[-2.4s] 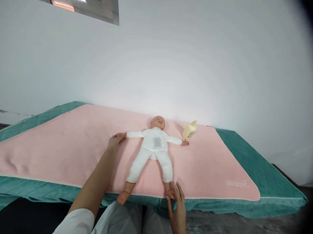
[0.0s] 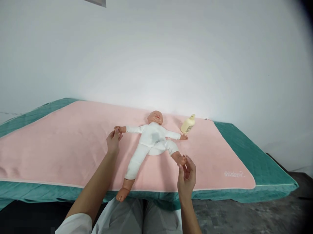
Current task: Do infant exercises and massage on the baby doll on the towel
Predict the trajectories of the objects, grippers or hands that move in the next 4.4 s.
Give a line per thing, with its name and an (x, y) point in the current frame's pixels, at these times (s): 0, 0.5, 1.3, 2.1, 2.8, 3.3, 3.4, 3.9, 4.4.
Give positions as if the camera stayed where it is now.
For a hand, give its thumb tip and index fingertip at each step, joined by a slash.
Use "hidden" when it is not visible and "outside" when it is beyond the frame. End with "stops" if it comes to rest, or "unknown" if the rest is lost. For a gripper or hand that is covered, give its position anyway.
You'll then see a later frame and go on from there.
left hand: (117, 129)/(120, 129) (117, 132)/(118, 132) (123, 131)/(119, 129) (148, 145)/(149, 138) (144, 143)/(143, 135) (134, 135)/(132, 129) (129, 131)/(127, 127) (116, 131)/(118, 130) (119, 130)/(119, 131)
right hand: (181, 167)/(186, 158) (175, 188)/(178, 178) (172, 188)/(172, 179) (174, 154)/(178, 146) (171, 156)/(174, 149) (177, 175)/(180, 166) (176, 179)/(180, 170) (171, 188)/(172, 178) (171, 188)/(176, 178)

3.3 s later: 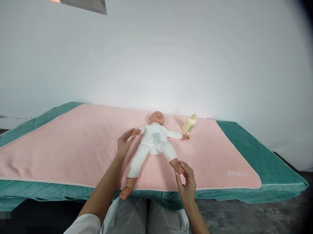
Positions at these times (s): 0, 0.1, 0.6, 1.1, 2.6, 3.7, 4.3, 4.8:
left hand: (136, 135)/(134, 129) (131, 131)/(129, 127) (119, 132)/(121, 131) (121, 131)/(122, 132) (150, 143)/(152, 138) (123, 130)/(123, 131) (126, 128)/(123, 125) (146, 139)/(144, 132)
right hand: (179, 174)/(181, 164) (178, 178)/(182, 168) (173, 187)/(174, 177) (174, 187)/(178, 177) (168, 151)/(172, 144) (173, 190)/(173, 180) (176, 185)/(178, 176) (175, 158)/(179, 148)

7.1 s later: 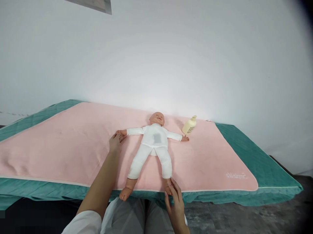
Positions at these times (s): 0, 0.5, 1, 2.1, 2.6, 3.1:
left hand: (121, 133)/(121, 132) (133, 133)/(127, 126) (147, 144)/(147, 132) (149, 143)/(152, 137) (139, 136)/(137, 130) (124, 132)/(125, 131)
right hand: (169, 193)/(168, 183) (176, 181)/(178, 172) (173, 155)/(175, 146) (166, 155)/(167, 147) (171, 183)/(176, 173) (168, 191)/(170, 179)

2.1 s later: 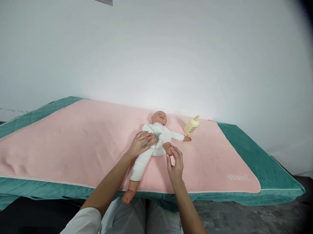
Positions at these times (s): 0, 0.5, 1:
left hand: (151, 143)/(154, 136) (141, 136)/(139, 129) (126, 131)/(127, 130)
right hand: (169, 156)/(171, 148) (174, 185)/(179, 174) (170, 192)/(173, 180)

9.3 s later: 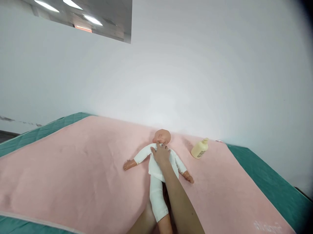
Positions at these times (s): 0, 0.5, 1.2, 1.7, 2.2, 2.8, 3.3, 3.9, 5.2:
right hand: (152, 147)/(157, 141) (151, 149)/(157, 142) (159, 163)/(164, 150) (185, 188)/(186, 175) (175, 189)/(170, 183) (174, 185)/(167, 180) (173, 184)/(166, 181) (171, 186)/(166, 180) (174, 176)/(168, 174)

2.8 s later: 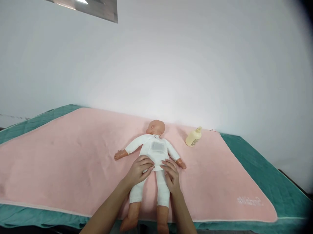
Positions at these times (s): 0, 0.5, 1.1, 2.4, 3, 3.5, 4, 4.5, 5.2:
left hand: (153, 167)/(156, 169) (152, 166)/(154, 169) (151, 167)/(156, 168) (152, 167)/(157, 165) (155, 164)/(158, 158) (155, 162)/(158, 157) (156, 156)/(161, 151) (156, 156)/(160, 151) (156, 150)/(159, 144)
right hand: (167, 171)/(160, 167) (165, 170)/(159, 168) (164, 171)/(160, 167) (167, 162)/(161, 161) (164, 160)/(158, 159) (165, 161)/(159, 158) (163, 155)/(158, 151) (163, 154)/(158, 151) (161, 149)/(156, 144)

